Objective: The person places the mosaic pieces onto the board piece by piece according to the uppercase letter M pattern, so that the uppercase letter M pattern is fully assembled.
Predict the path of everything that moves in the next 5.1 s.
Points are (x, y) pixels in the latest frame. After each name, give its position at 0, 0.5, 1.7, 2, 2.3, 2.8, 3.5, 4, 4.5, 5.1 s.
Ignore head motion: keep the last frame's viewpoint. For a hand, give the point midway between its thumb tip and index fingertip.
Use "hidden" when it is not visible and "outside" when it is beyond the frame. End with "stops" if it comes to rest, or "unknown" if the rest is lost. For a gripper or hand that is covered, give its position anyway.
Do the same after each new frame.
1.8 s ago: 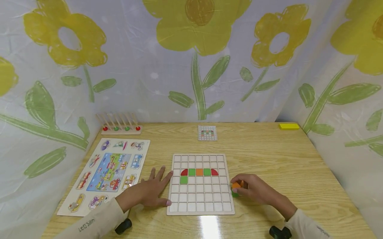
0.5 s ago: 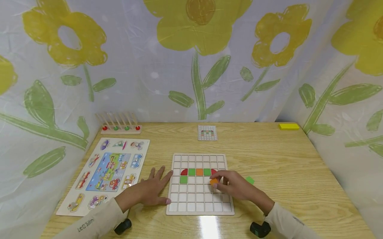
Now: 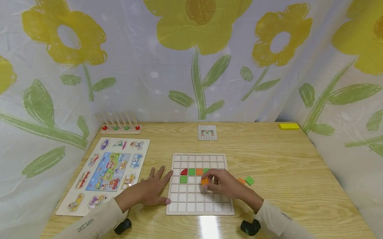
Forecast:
orange square tile: (205, 181) (197, 181) (187, 188) (185, 188) stops
right hand: (198, 182) (190, 182) (181, 188) (180, 187) (179, 187) (179, 188) (180, 187) (194, 180) (214, 176) (238, 177)

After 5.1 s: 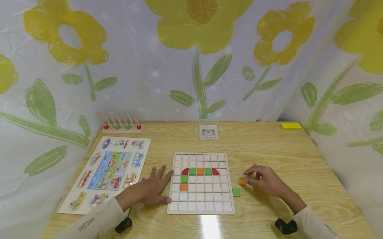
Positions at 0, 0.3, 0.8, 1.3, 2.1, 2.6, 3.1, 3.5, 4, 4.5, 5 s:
green square tile: (250, 180) (250, 179) (251, 180) (251, 179) (246, 174) (232, 172) (223, 173) (217, 174) (210, 175) (207, 176) (205, 177)
right hand: (238, 176) (244, 178) (244, 178) (244, 178) (238, 173) (225, 172) (218, 173) (211, 175) (205, 175) (202, 176) (200, 177)

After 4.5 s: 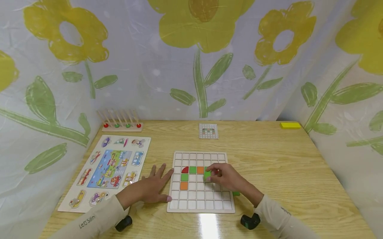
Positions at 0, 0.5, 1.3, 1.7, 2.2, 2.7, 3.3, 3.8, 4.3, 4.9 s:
right hand: (202, 175) (200, 176) (198, 177) (197, 177) (196, 178) (196, 178) (208, 170) (222, 174) (228, 183) (228, 188)

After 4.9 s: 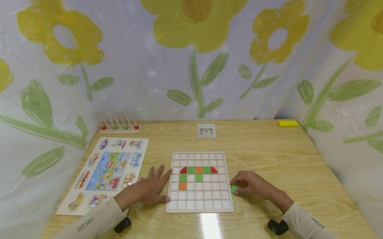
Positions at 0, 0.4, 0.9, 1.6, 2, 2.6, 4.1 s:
green square tile: (235, 189) (235, 188) (235, 186) (233, 179) (230, 178) (222, 177) (215, 177)
right hand: (226, 187) (227, 188) (227, 186) (224, 180) (221, 180) (216, 178) (209, 177)

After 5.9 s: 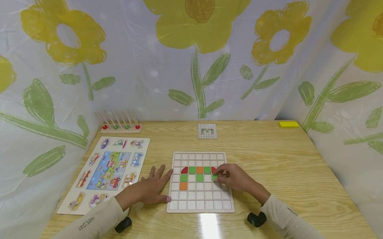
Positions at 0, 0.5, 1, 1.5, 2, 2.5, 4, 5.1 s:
orange square tile: hidden hidden (241, 182) (240, 180) (239, 179) (239, 178) (230, 176) (225, 179)
right hand: (210, 177) (218, 172) (230, 176) (231, 179) (231, 179) (230, 178) (223, 176) (219, 179)

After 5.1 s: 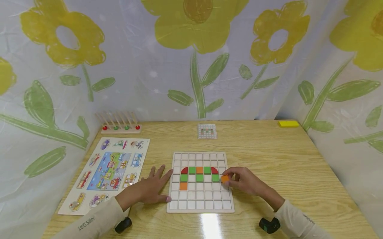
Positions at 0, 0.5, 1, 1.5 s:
orange square tile: (225, 179) (221, 182) (218, 184) hidden
right hand: (219, 179) (215, 182) (213, 184) unknown

